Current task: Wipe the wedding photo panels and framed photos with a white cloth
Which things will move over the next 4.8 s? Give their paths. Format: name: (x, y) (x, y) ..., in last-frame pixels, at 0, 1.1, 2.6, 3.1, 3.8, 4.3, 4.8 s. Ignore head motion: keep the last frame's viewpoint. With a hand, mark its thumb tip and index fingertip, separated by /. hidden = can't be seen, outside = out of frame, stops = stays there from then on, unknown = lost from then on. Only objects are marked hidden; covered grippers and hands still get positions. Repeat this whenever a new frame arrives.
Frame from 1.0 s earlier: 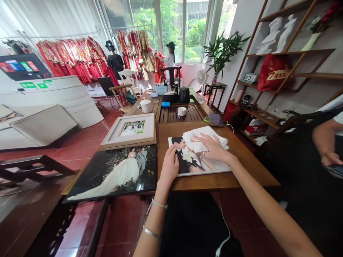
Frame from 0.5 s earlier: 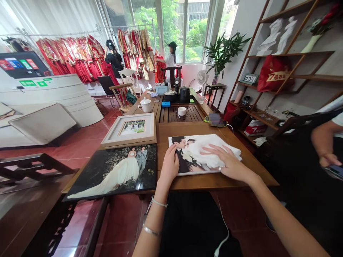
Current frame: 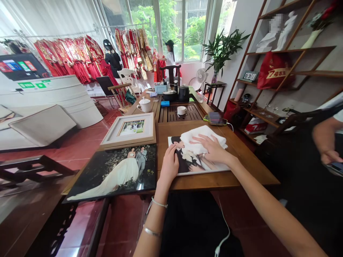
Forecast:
white cloth: (203, 140) (206, 165) (209, 145) (203, 154) (205, 136) (209, 164) (208, 146)
right hand: (206, 154)/(191, 142) (219, 189)/(190, 176) (216, 160)/(198, 149) (212, 169)/(189, 158) (206, 150)/(193, 140) (226, 185)/(197, 173) (207, 161)/(194, 149)

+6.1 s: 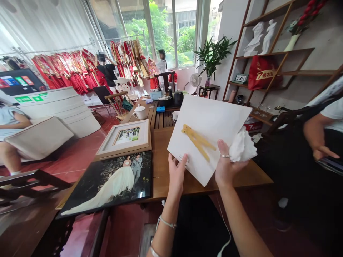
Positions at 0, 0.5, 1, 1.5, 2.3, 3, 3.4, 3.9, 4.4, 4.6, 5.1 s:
white cloth: (243, 146) (248, 168) (248, 160) (247, 153) (219, 168) (209, 150) (216, 163) (206, 149) (212, 157) (203, 143) (207, 172)
small white-backed wedding photo panel: (206, 137) (198, 153) (193, 161) stops
left hand: (185, 154)/(176, 148) (171, 153)/(168, 148) (173, 155)/(170, 149) (182, 163)/(170, 157) (175, 160)/(166, 153) (174, 162)/(168, 154) (175, 163)/(169, 156) (174, 164)/(171, 153) stops
right hand: (220, 141)/(232, 135) (246, 162)/(263, 159) (250, 158)/(249, 154) (246, 151)/(251, 148) (222, 181)/(209, 172) (213, 163)/(199, 155) (219, 176)/(209, 169) (211, 161)/(197, 154) (216, 167)/(204, 156) (206, 154)/(193, 142) (212, 185)/(195, 176)

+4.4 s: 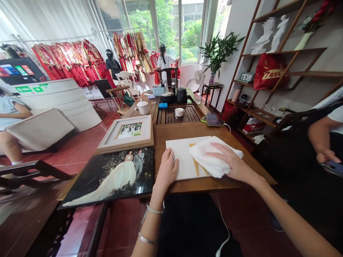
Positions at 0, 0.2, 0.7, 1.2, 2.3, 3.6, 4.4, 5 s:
white cloth: (215, 155) (205, 141) (210, 170) (199, 142) (193, 142) (211, 139) (220, 151) (214, 148)
right hand: (218, 166)/(206, 154) (208, 152)/(196, 140) (213, 183)/(197, 173) (202, 153)/(187, 144) (196, 154)/(180, 146) (213, 149)/(200, 138) (225, 165)/(206, 151) (216, 163)/(200, 149)

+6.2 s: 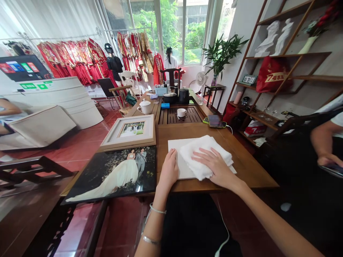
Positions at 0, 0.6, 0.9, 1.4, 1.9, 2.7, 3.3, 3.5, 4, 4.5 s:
white cloth: (205, 156) (207, 145) (196, 142) (206, 170) (192, 141) (215, 157) (215, 146) (224, 165) (214, 143) (217, 158)
right hand: (208, 171)/(191, 160) (208, 158)/(194, 146) (198, 155)/(183, 146) (215, 185)/(194, 174) (194, 152)/(179, 143) (221, 172)/(201, 159) (220, 161)/(202, 148) (235, 184)/(209, 165) (216, 156)/(202, 144) (225, 178)/(203, 160)

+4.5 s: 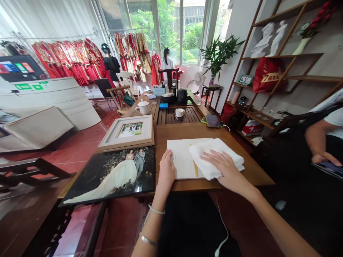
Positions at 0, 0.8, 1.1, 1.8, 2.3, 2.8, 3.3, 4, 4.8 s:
white cloth: (215, 157) (197, 140) (198, 156) (196, 145) (206, 169) (195, 148) (203, 173) (204, 142) (211, 149)
left hand: (168, 161)/(174, 152) (174, 158)/(176, 152) (172, 159)/(176, 151) (172, 160)/(175, 151) (172, 160)/(175, 151) (174, 156)/(173, 147) (175, 156)/(176, 150) (175, 160)/(177, 151) (175, 160)/(177, 151)
right hand: (223, 177)/(201, 159) (198, 152)/(185, 142) (205, 173)/(186, 160) (198, 157)/(184, 146) (218, 186)/(194, 172) (192, 161)/(176, 151) (210, 193)/(181, 177) (207, 153)/(196, 142) (215, 160)/(201, 149)

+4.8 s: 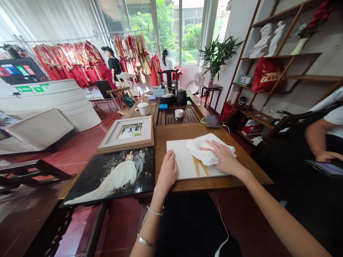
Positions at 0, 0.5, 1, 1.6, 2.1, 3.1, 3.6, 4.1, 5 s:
white cloth: (211, 149) (210, 152) (210, 158) (193, 152) (204, 163) (203, 173) (194, 145) (196, 170) (205, 140)
right hand: (215, 160)/(201, 149) (215, 164)/(199, 153) (217, 170)/(200, 158) (200, 166)/(185, 154) (210, 178)/(192, 165) (217, 189)/(190, 178) (196, 157)/(181, 147) (203, 186)/(179, 174) (209, 151)/(196, 142)

